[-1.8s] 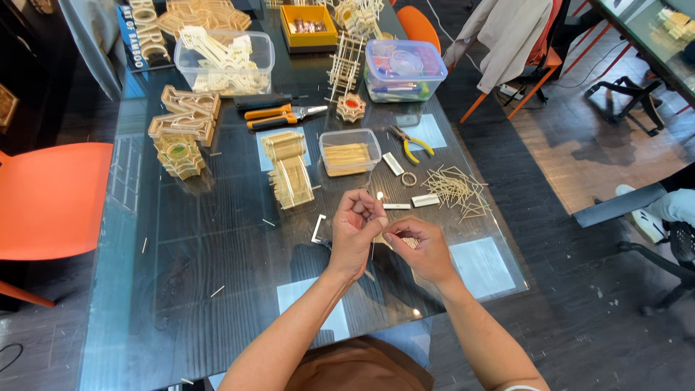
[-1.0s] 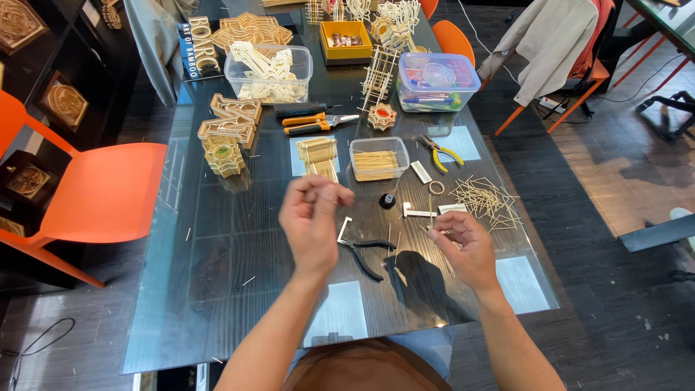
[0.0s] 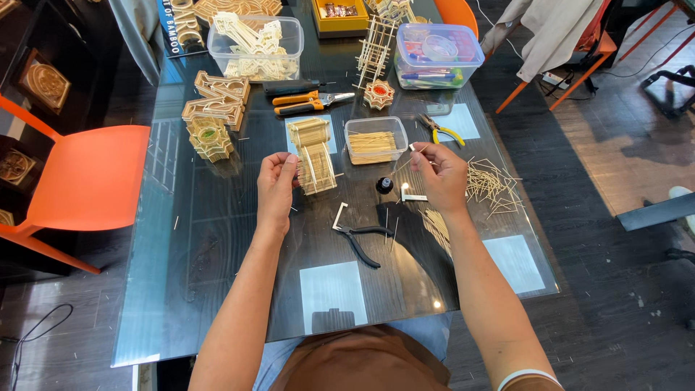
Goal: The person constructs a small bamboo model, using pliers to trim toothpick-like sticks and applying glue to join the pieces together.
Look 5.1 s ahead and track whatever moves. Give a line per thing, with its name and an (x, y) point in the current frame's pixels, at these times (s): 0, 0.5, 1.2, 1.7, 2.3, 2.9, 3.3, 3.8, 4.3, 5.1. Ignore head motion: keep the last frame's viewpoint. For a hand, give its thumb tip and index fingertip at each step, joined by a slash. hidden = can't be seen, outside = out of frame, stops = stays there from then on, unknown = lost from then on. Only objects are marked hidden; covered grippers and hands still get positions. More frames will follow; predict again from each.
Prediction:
bamboo stick model: (313, 156) (311, 152) (328, 160) (342, 160) (344, 164) (343, 170) (347, 175) stops
thin bamboo stick: (408, 161) (409, 159) (417, 161) (403, 170) (402, 171) (414, 166) (385, 179) (382, 178) stops
left hand: (293, 156)/(291, 157) (302, 161)/(297, 156) (313, 176)/(306, 159) (317, 182)/(306, 150) (315, 182)/(309, 152) (318, 185)/(315, 153) (321, 190)/(320, 157) stops
right hand: (416, 154)/(414, 146) (418, 152)/(421, 143) (426, 156)/(431, 147) (408, 166)/(409, 161) (405, 167)/(406, 163) (421, 163)/(426, 160) (387, 180)/(395, 176) (384, 177)/(391, 175) (383, 179)/(389, 175) (382, 182)/(388, 179)

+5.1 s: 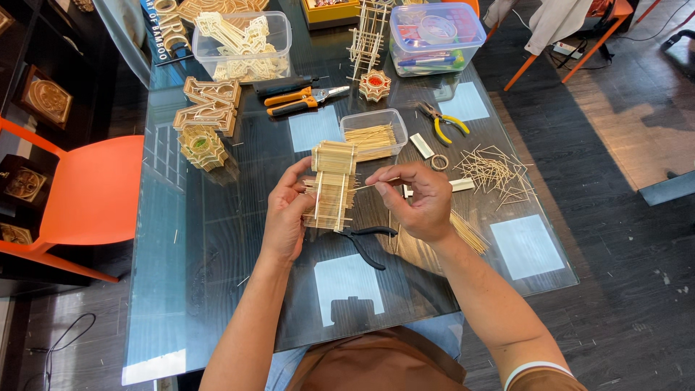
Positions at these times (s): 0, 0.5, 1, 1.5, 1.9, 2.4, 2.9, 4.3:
thin bamboo stick: (372, 185) (373, 182) (373, 182) (377, 180) (375, 182) (388, 172) (397, 163) (338, 185)
left hand: (315, 195)/(313, 160) (317, 195)/(313, 160) (317, 194)/(313, 160) (316, 195)/(313, 161) (316, 194)/(312, 161) (314, 193)/(311, 161) (304, 189)/(301, 158) (311, 181)/(314, 161)
right hand: (376, 185)/(382, 181) (376, 180)/(382, 177) (376, 181)/(382, 177) (379, 180)/(387, 175) (378, 183)/(386, 179) (395, 172)/(401, 168) (401, 160)/(402, 154) (343, 184)/(351, 186)

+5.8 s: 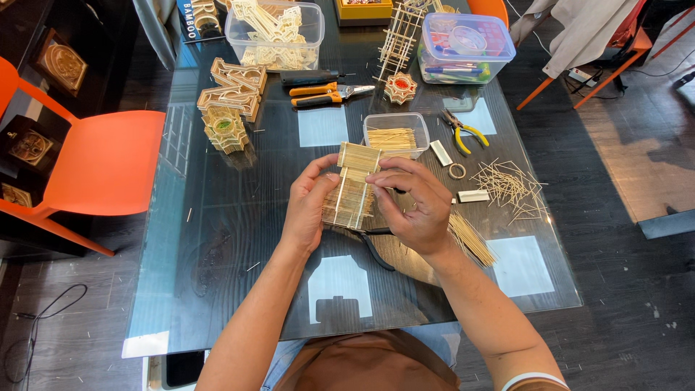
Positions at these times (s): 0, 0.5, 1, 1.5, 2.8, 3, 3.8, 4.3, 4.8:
bamboo stick model: (352, 187) (352, 187) (352, 186) (342, 178) (337, 172) (335, 164) (330, 150) (339, 157) (347, 162)
thin bamboo stick: (367, 181) (366, 182) (367, 184) (434, 169) (489, 211) stops
left hand: (337, 177)/(340, 157) (335, 177)/(339, 156) (336, 177)/(339, 157) (325, 171)/(326, 152) (319, 169)/(317, 150) (321, 165)/(313, 143) (320, 161)/(311, 133) (316, 164)/(309, 136) (328, 167)/(324, 141)
right hand: (373, 181)/(376, 184) (371, 185)/(375, 187) (371, 186)/(376, 187) (444, 166)/(453, 168) (494, 192)/(493, 189) (447, 179)/(451, 172) (392, 165)/(386, 157) (366, 179)/(383, 144) (362, 180)/(374, 144)

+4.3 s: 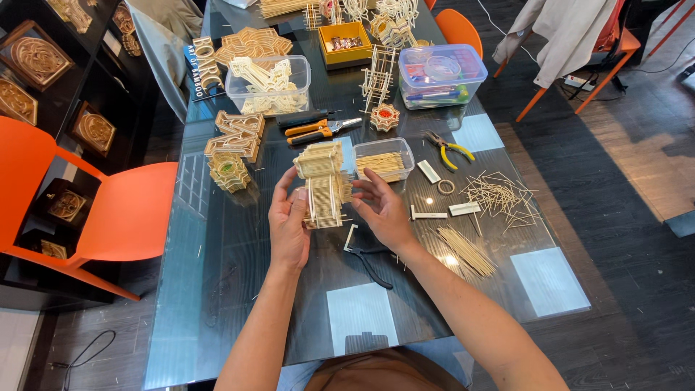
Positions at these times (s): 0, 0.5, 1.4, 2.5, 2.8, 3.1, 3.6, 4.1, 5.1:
bamboo stick model: (324, 185) (333, 189) (323, 185) (323, 178) (330, 177) (331, 177) (333, 191) (328, 201) (331, 182)
left hand: (303, 193)/(296, 169) (313, 194)/(309, 172) (305, 193)/(300, 174) (321, 196)/(302, 170) (328, 199)/(308, 171) (326, 199)/(308, 172) (318, 197)/(308, 173) (300, 197)/(304, 179) (277, 190)/(299, 181)
right hand: (354, 203)/(367, 169) (350, 204)/(359, 170) (371, 185)/(375, 172) (362, 192)/(358, 185) (357, 200)/(355, 182) (354, 205)/(351, 185) (395, 174)/(375, 176) (375, 180)/(361, 176) (356, 196)/(358, 184)

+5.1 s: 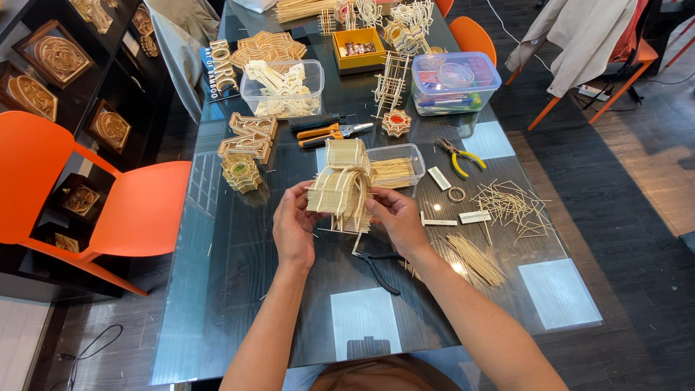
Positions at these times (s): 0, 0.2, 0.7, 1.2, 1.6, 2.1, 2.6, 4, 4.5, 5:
bamboo stick model: (341, 186) (343, 182) (349, 180) (350, 180) (347, 185) (346, 182) (346, 180) (310, 181) stops
black-handled cutting pliers: (379, 266) (379, 266) (379, 266) (379, 266) (379, 266) (379, 266) (379, 266) (367, 270) (363, 245) (357, 242)
left hand: (288, 192)/(310, 184) (302, 192)/(315, 183) (307, 194)/(324, 191) (305, 193)/(321, 188) (290, 193)/(312, 183) (320, 199)/(311, 176) (314, 198)/(309, 177) (304, 189)/(288, 171) (294, 191)/(281, 175) (311, 191)/(282, 165)
right hand: (366, 200)/(368, 189) (367, 199)/(367, 190) (370, 198)/(368, 195) (370, 198)/(368, 194) (368, 198)/(369, 187) (369, 197)/(372, 185) (369, 197)/(373, 185) (383, 288)/(373, 257) (375, 253)/(365, 237) (369, 245)/(356, 234)

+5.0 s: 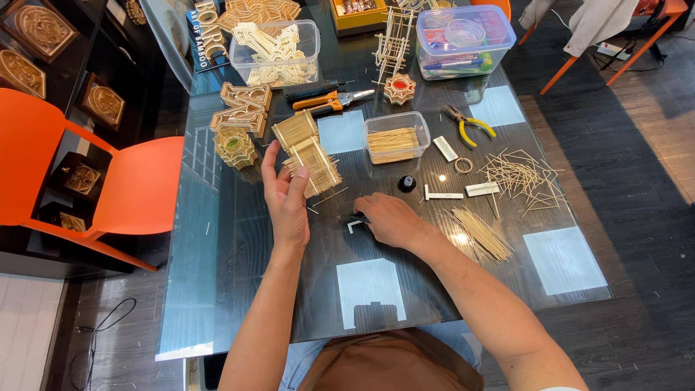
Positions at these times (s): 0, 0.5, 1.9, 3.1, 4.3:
bamboo stick model: (306, 154) (309, 155) (320, 157) (304, 144) (324, 128)
black-handled cutting pliers: (359, 217) (370, 205) (380, 144) (378, 157) (355, 164)
left hand: (307, 166)/(275, 138) (316, 175)/(282, 146) (345, 183)/(302, 151) (301, 167)/(282, 153) (322, 159)/(304, 143)
right hand: (371, 221)/(358, 209) (374, 212)/(366, 199) (359, 161)/(364, 142) (376, 155)/(374, 156) (351, 167)/(367, 155)

